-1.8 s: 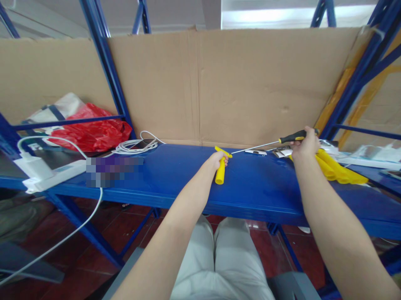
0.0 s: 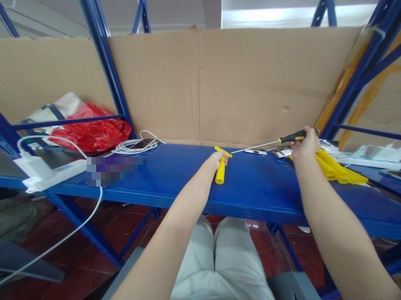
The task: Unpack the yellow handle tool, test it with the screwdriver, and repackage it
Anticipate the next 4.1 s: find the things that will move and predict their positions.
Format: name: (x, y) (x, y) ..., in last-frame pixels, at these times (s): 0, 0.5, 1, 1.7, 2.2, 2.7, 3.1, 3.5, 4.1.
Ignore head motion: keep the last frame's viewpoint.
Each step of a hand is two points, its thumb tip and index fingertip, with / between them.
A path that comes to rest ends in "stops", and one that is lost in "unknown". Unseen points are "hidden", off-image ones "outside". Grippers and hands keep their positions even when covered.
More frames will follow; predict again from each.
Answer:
black and yellow screwdriver: (276, 142) (276, 142) (276, 142) (272, 141) (268, 139) (269, 142) stops
right hand: (304, 129)/(307, 131) (305, 129)/(310, 131) (303, 128)/(308, 132) (301, 126)/(303, 131) (302, 131)/(301, 133) (302, 127)/(302, 135) (304, 129)/(301, 134) (303, 131)/(303, 136) (302, 134)/(302, 138)

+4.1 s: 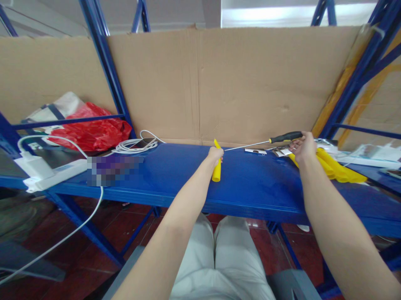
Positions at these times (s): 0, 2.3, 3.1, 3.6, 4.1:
left hand: (222, 153)/(224, 151) (223, 146)/(220, 147) stops
right hand: (301, 134)/(302, 137) (295, 128)/(297, 137) stops

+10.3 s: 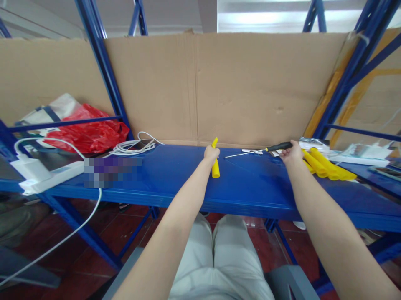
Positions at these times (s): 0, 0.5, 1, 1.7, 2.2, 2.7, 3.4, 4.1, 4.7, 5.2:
black and yellow screwdriver: (261, 151) (256, 153) (255, 156) (256, 158) stops
right hand: (288, 136)/(292, 144) (279, 147)/(284, 149) (278, 152)/(281, 151) (279, 156)/(281, 152) (278, 155)/(278, 150) (277, 147)/(278, 144) (275, 139)/(273, 136) (260, 152)/(255, 152) stops

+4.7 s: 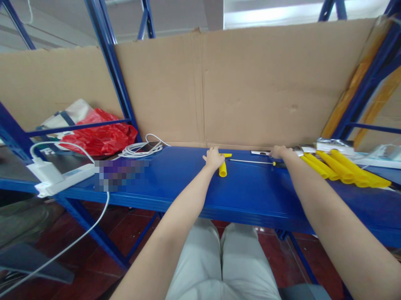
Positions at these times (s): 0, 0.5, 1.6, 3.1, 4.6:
yellow T-shaped scraper tool: (222, 164) (223, 164) (228, 156) (228, 155) (225, 154)
left hand: (220, 155)/(220, 149) (228, 160)/(221, 155) (229, 160)/(234, 149) (227, 161)/(235, 149) (224, 157)/(233, 146)
right hand: (268, 157)/(270, 155) (270, 156)/(268, 154) (239, 149)/(241, 149) (238, 148)/(240, 148) (243, 148)/(242, 148)

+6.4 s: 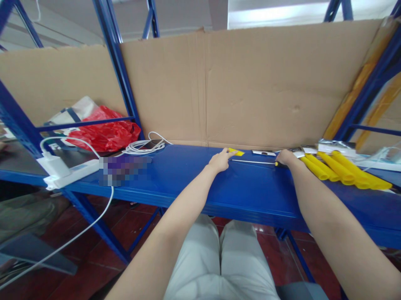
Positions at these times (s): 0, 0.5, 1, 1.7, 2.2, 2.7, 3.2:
left hand: (225, 160)/(237, 152) (226, 161)/(238, 153) (227, 159)/(239, 150) (235, 157)/(236, 140) (237, 158)/(239, 143) stops

